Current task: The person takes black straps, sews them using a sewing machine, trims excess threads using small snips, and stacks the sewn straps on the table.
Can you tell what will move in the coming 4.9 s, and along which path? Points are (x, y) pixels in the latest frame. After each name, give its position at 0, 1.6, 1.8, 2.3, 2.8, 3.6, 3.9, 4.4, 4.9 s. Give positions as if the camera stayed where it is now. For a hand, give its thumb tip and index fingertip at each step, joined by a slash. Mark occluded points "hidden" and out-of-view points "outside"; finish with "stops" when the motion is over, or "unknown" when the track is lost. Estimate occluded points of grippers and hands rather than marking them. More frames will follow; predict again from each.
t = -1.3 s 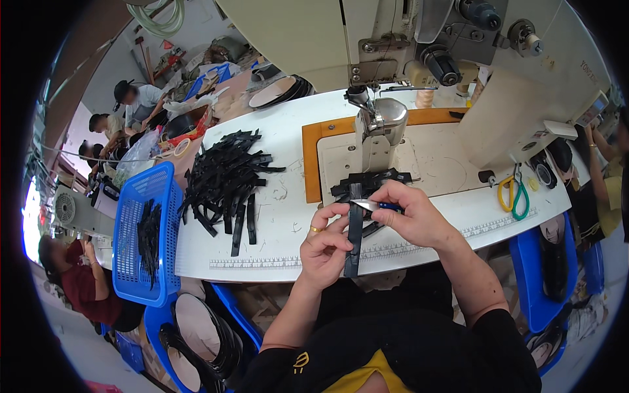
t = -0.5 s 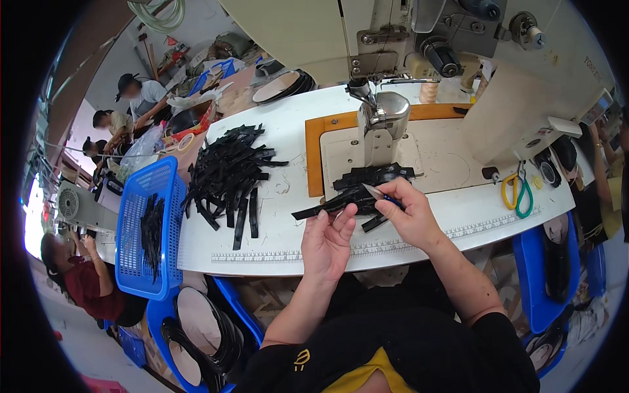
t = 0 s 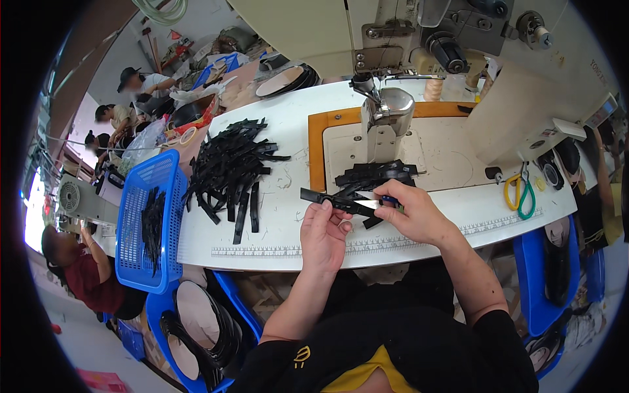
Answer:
blue-handled thread snips: (379, 201) (366, 219) (353, 231) (335, 220) (396, 153) (434, 86) (432, 85) (438, 81) (443, 94)
black strap: (337, 203) (349, 195) hidden hidden hidden hidden hidden hidden hidden
black strap: (255, 207) (255, 207) (239, 213) (267, 208) (362, 158) (393, 75) (395, 72) (399, 70) (405, 72)
left hand: (325, 202)/(327, 205) (246, 215)/(240, 206) (237, 224)/(229, 217) (255, 222)/(260, 211) (318, 168)/(340, 173) (377, 67)/(377, 70) (379, 61)/(379, 67) (380, 60)/(384, 65) (412, 94)/(410, 92)
right hand: (379, 212)/(380, 195) (377, 217)/(365, 203) (353, 233)/(348, 213) (317, 217)/(310, 209) (368, 169)/(370, 156) (426, 79)/(417, 61) (426, 79)/(424, 67) (432, 74)/(437, 68) (445, 91)/(425, 63)

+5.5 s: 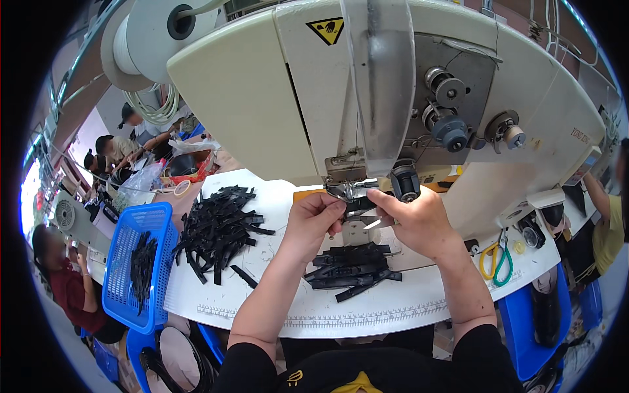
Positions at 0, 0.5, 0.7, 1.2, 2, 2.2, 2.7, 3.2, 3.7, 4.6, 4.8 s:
blue-handled thread snips: (379, 222) (381, 211) (386, 209) (388, 218) (388, 299) (377, 280) (364, 281) (377, 332) (377, 302) (355, 294) (352, 299)
black strap: (358, 204) (360, 193) (363, 190) (362, 195) (342, 253) (322, 264) (335, 265) (343, 285) (332, 308) (334, 303) (323, 307)
left hand: (340, 204)/(342, 205) (339, 190)/(341, 195) (341, 188)/(344, 191) (333, 193)/(335, 200) (343, 261)/(347, 257) (316, 272)/(326, 274) (322, 259)/(331, 258) (343, 287)/(360, 291) (330, 307)/(350, 313) (335, 312)/(334, 295) (325, 308)/(329, 295)
right hand: (386, 216)/(387, 209) (390, 205)/(371, 186) (388, 203)/(391, 196) (390, 209)/(387, 200) (371, 296)/(372, 281) (366, 290)/(376, 264) (351, 288)/(355, 270) (359, 332)/(361, 323) (365, 311)/(372, 291) (331, 299)/(340, 279) (347, 306)/(353, 285)

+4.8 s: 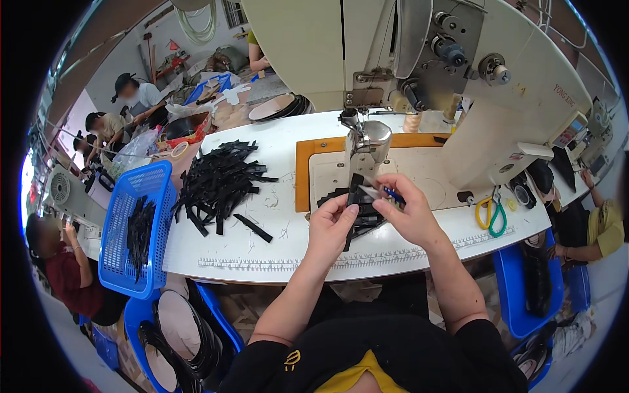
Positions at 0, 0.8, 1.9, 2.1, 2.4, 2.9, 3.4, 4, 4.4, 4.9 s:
blue-handled thread snips: (383, 193) (393, 207) (417, 212) (422, 220) (417, 211) (403, 172) (425, 124) (427, 119) (447, 137) (422, 124)
black strap: (352, 208) (370, 200) (381, 205) (389, 199) (385, 193) (383, 150) (385, 144) hidden hidden hidden
metal bobbin cover: (375, 136) (375, 136) (375, 136) (375, 136) (375, 136) (375, 136) (375, 136) (404, 131) (411, 137) (414, 136)
left hand: (356, 207)/(358, 195) (371, 194)/(369, 196) (373, 204)/(371, 190) (366, 205)/(371, 188) (367, 200)/(370, 187) (369, 152)/(367, 145) (381, 145)/(384, 135) (364, 147)/(368, 120) (386, 127)/(391, 116) (382, 143)/(384, 137)
right hand: (378, 201)/(384, 177) (380, 215)/(383, 208) (399, 214)/(401, 206) (415, 207)/(419, 197) (406, 202)/(412, 192) (407, 162)/(398, 145) (409, 119)/(403, 107) (407, 124)/(405, 106) (435, 136)/(430, 127) (404, 112)/(404, 104)

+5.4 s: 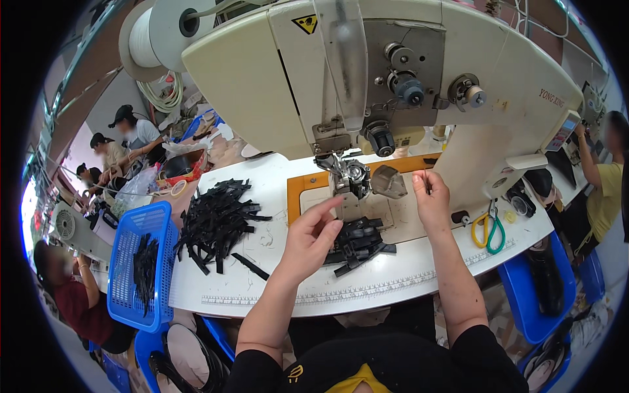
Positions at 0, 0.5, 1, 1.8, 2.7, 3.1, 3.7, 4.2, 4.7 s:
blue-handled thread snips: (428, 184) (439, 186) (404, 188) (367, 180) (373, 173) (372, 184) (376, 262) (364, 272) (366, 268)
black strap: hidden hidden (363, 209) (344, 161) (352, 151) (350, 158) (344, 261) (350, 286) (341, 270)
left hand: (339, 224)/(340, 203) (317, 213)/(322, 191) (327, 200)/(329, 192) (331, 160)/(328, 162) (336, 154)/(333, 160) (333, 162)/(333, 166) (330, 251)/(331, 245) (331, 270)/(334, 264) (336, 278)/(336, 271)
right hand: (416, 176)/(416, 177) (430, 177)/(427, 177) (388, 177)/(383, 175) (368, 176)/(356, 158) (373, 167)/(367, 158) (373, 179)/(354, 157) (366, 269)/(367, 246) (362, 282)/(360, 270) (363, 275)/(363, 263)

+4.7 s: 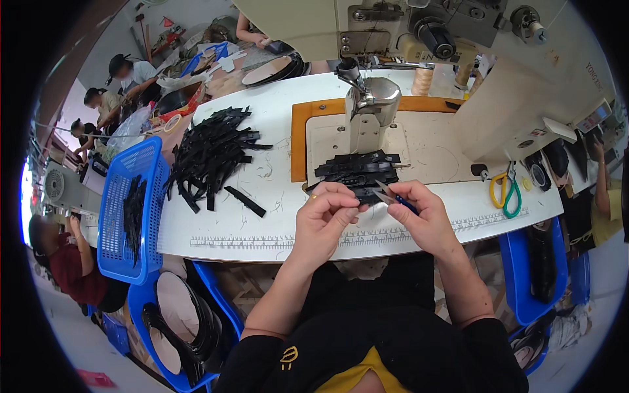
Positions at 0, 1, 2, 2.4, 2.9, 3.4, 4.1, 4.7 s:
blue-handled thread snips: (395, 197) (404, 186) (448, 196) (404, 161) (396, 175) (402, 176) (435, 164) (361, 183)
black strap: (362, 197) (378, 170) hidden hidden hidden hidden hidden hidden
black strap: (245, 201) (245, 201) (245, 201) (255, 197) (268, 179) (268, 179) (268, 179) (260, 196)
black strap: hidden hidden hidden hidden (352, 167) (365, 190) (359, 151) hidden
left hand: (354, 208)/(355, 198) (368, 211)/(375, 209) (230, 209)/(242, 186) (252, 203)/(255, 187) (325, 173)/(318, 144) (364, 184)/(369, 175) (345, 147)/(343, 133) (264, 188)/(264, 184)
right hand: (390, 206)/(391, 190) (396, 195)/(399, 184) (432, 196)/(431, 195) (391, 153)/(394, 149) (389, 165)/(390, 160) (392, 174)/(398, 157) (424, 168)/(427, 152) (340, 193)/(343, 169)

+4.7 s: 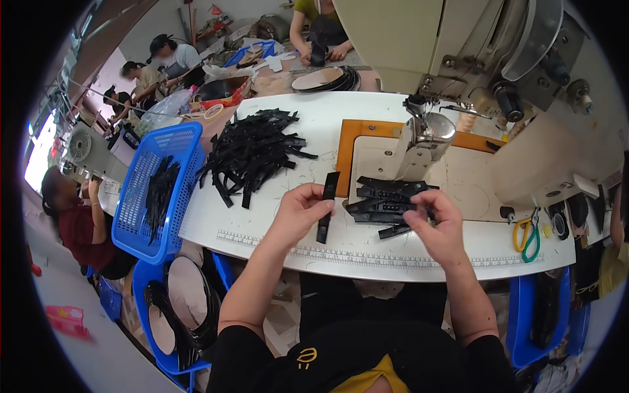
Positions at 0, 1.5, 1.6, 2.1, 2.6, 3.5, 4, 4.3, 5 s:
blue-handled thread snips: (427, 213) (481, 119) (481, 118) (488, 121) (509, 174) (489, 118) (492, 110) (494, 107) (504, 118)
black strap: (327, 207) (460, 92) (459, 91) (466, 89) (487, 153) (464, 100) (467, 90) (469, 89) (481, 92)
left hand: (333, 201)/(333, 196) (447, 86)/(446, 85) (445, 86)/(446, 86) (441, 91)/(440, 96) (479, 155)/(479, 148) (446, 93)/(445, 92) (449, 86)/(448, 90) (447, 84)/(449, 90) (452, 128)/(451, 128)
right hand: (406, 219)/(413, 199) (480, 119)/(482, 104) (480, 119)/(481, 104) (486, 120)/(486, 105) (503, 160)/(502, 138) (490, 117)/(487, 102) (493, 112)/(490, 98) (493, 106)/(497, 104) (503, 117)/(502, 100)

